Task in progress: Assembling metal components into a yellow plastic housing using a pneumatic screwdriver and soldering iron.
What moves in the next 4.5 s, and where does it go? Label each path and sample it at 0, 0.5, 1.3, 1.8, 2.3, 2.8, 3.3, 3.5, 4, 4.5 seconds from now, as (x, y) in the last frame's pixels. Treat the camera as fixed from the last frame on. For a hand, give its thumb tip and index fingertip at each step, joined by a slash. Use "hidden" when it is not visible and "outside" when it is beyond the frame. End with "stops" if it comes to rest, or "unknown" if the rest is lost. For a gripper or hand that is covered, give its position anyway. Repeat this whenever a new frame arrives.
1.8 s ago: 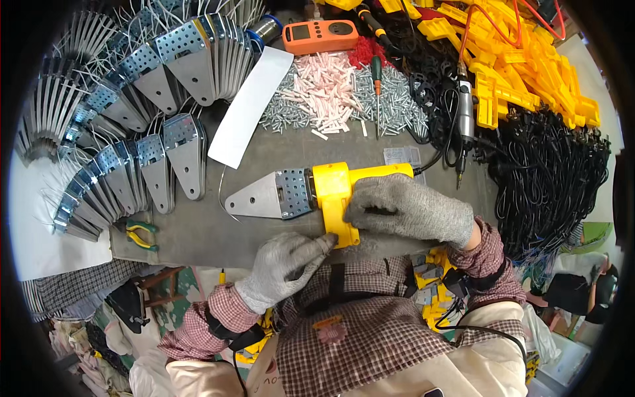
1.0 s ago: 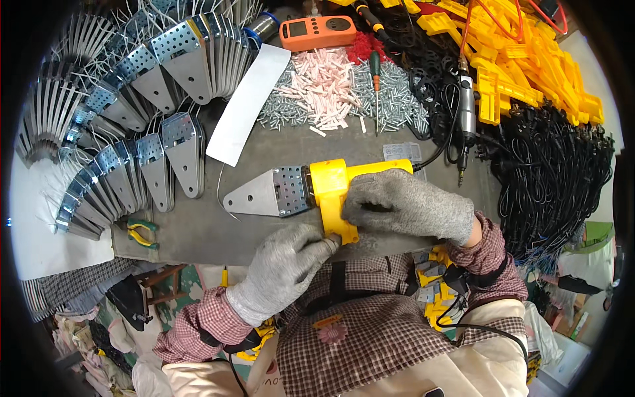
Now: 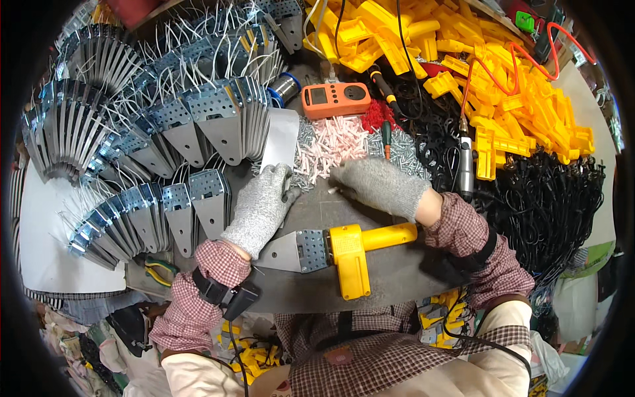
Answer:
yellow-handled welding tool with metal plate: (340, 246) (340, 246) (340, 246) (340, 246) (340, 246) (340, 246) (349, 277) (351, 284) (341, 242) (338, 244)
white sheet of green stickers: (280, 144) (273, 152) (272, 152) (275, 159) stops
left hand: (296, 193)/(285, 178) (289, 199)/(284, 184) (281, 203)/(279, 195) (277, 213)/(280, 199) (281, 211)/(279, 200) (324, 196)/(331, 190) (394, 232)/(399, 221) (388, 250)/(403, 221) (307, 199)/(308, 181) (296, 206)/(295, 191)
right hand: (349, 191)/(342, 181) (305, 179)/(304, 169) (300, 156)/(292, 143) (299, 180)/(296, 170) (302, 172)/(299, 164) (407, 236)/(407, 226) (402, 251)/(399, 232) (400, 254)/(398, 238) (401, 249)/(406, 238) (400, 248)/(404, 237)

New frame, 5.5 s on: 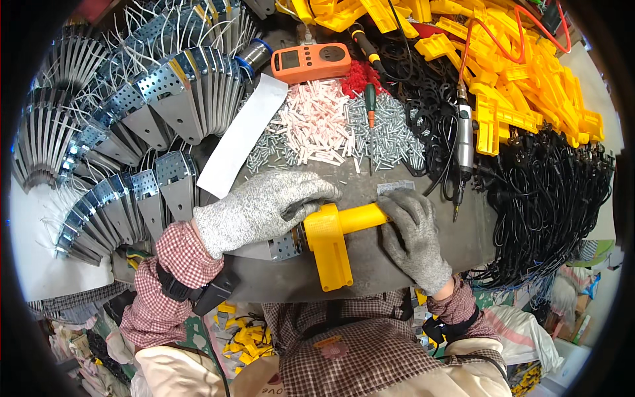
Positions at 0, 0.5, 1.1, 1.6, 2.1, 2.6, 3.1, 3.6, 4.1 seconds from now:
silver pneumatic screwdriver: (464, 145) (464, 145) (468, 142) (479, 210) (459, 236) (481, 197) (455, 183) (450, 180) (444, 188)
left hand: (313, 208)/(332, 194) (328, 178)/(330, 168) (372, 232)/(388, 195) (383, 227)/(382, 192) (380, 229)/(388, 193) (382, 235)/(375, 206) (383, 235)/(378, 202) stops
right hand: (387, 227)/(383, 202) (435, 209)/(446, 186) (463, 147)/(481, 116) (520, 226)/(507, 151) (479, 279)/(477, 205) (515, 217)/(508, 143) (502, 221)/(481, 144) (524, 225)/(499, 140) (530, 218)/(491, 170)

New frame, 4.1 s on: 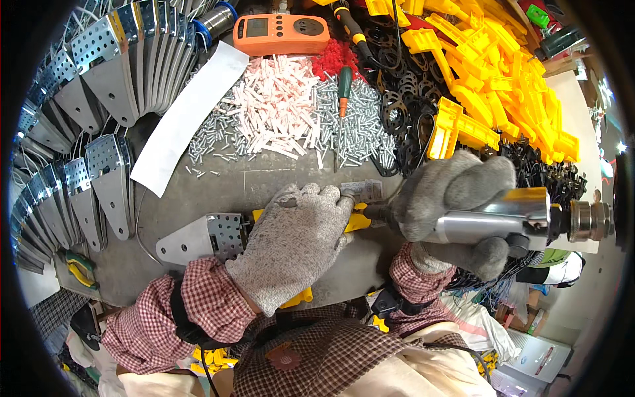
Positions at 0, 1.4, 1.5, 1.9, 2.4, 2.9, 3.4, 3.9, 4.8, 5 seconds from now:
yellow-handled welding tool with metal plate: (278, 228) (268, 216) (291, 230) (286, 249) (278, 265) (277, 265) (278, 249) (263, 258) (263, 258) (266, 263)
silver pneumatic screwdriver: (481, 220) outside outside (352, 226) (459, 211) (455, 216) stops
left hand: (346, 241)/(345, 203) (339, 225)/(326, 186) (308, 232)/(299, 169) (285, 252)/(279, 209) (270, 275)/(261, 238) (358, 244)/(333, 211) (214, 175)/(229, 175) (298, 145)/(307, 133) (314, 216)/(312, 206) (306, 241)/(301, 226)
right hand: (532, 244)/(500, 189) (365, 386)/(314, 359) (385, 341)/(322, 303) (271, 254)/(266, 191) (460, 181)/(474, 171) (437, 94)/(431, 68) (393, 39)/outside (339, 166)/(345, 156) (338, 165)/(338, 153) (342, 199)/(340, 189)

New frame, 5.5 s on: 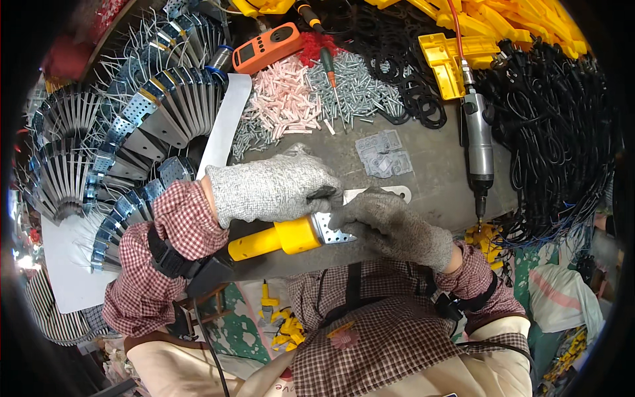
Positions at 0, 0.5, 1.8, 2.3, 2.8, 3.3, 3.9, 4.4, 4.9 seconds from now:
yellow-handled welding tool with metal plate: (304, 230) (302, 232) (311, 218) (311, 219) (315, 212) (312, 203) (313, 207) stops
silver pneumatic screwdriver: (478, 144) (478, 144) (478, 144) (478, 144) (471, 126) (413, 139) (395, 146) (390, 148) (389, 151)
left hand: (324, 211)/(327, 202) (326, 213)/(326, 205) (332, 245)/(322, 197) (333, 244)/(317, 200) (326, 229)/(308, 203) (320, 215)/(304, 187) (319, 220)/(308, 191) (322, 221)/(309, 190) (336, 226)/(311, 189)
right hand: (346, 236)/(337, 225) (341, 236)/(337, 224) (336, 241)/(318, 224) (331, 238)/(319, 226) (448, 151)/(461, 118) (447, 112)/(424, 86) (409, 119)/(401, 104) (409, 117)/(399, 107) (408, 124)/(392, 106)

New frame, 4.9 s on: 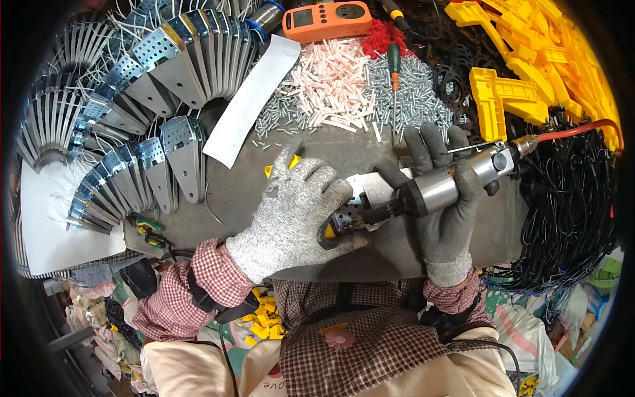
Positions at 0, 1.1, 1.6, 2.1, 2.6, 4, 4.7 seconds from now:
yellow-handled welding tool with metal plate: (335, 213) (333, 205) (316, 216) (311, 220) (314, 220) (313, 222) (342, 267)
silver pneumatic screwdriver: (443, 187) (439, 165) (443, 176) (436, 180) (432, 168) (466, 192) (513, 184)
left hand: (356, 240)/(340, 194) (346, 218)/(345, 176) (315, 253)/(304, 201) (285, 253)/(262, 223) (282, 253)/(263, 220) (282, 253)/(264, 218) (306, 244)/(305, 215)
right hand: (467, 164)/(452, 135) (466, 150)/(455, 135) (501, 167)/(485, 110) (469, 163)/(461, 133) (459, 156)/(450, 123) (480, 174)/(466, 143) (156, 235)/(141, 230)

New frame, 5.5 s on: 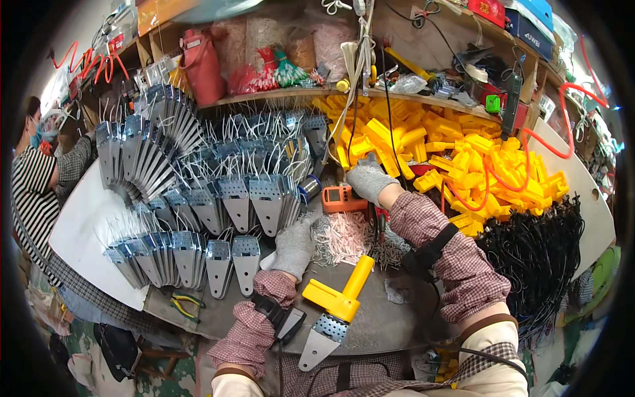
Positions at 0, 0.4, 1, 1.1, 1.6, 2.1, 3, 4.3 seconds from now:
yellow-handled welding tool with metal plate: (337, 306) (337, 306) (337, 306) (337, 306) (337, 307) (326, 297) outside hidden
white sheet of green stickers: (270, 259) (295, 247) (301, 240) (304, 231) (301, 264) stops
metal heating plate with perforated base: (246, 263) (246, 263) (246, 263) (246, 263) (246, 263) (246, 263) (246, 263) (370, 312)
left hand: (309, 230)/(303, 224) (296, 241)/(295, 233) (297, 248)/(297, 236) (304, 240)/(303, 229) (329, 369)/(338, 343) (363, 284)/(350, 266) outside (358, 336)/(345, 291)
right hand: (356, 184)/(354, 182) (315, 222)/(323, 218) (312, 242)/(315, 232) (321, 232)/(325, 225) (337, 290)/(328, 282) (357, 190)/(357, 186) (339, 379)/(325, 365) (410, 231)/(415, 225)

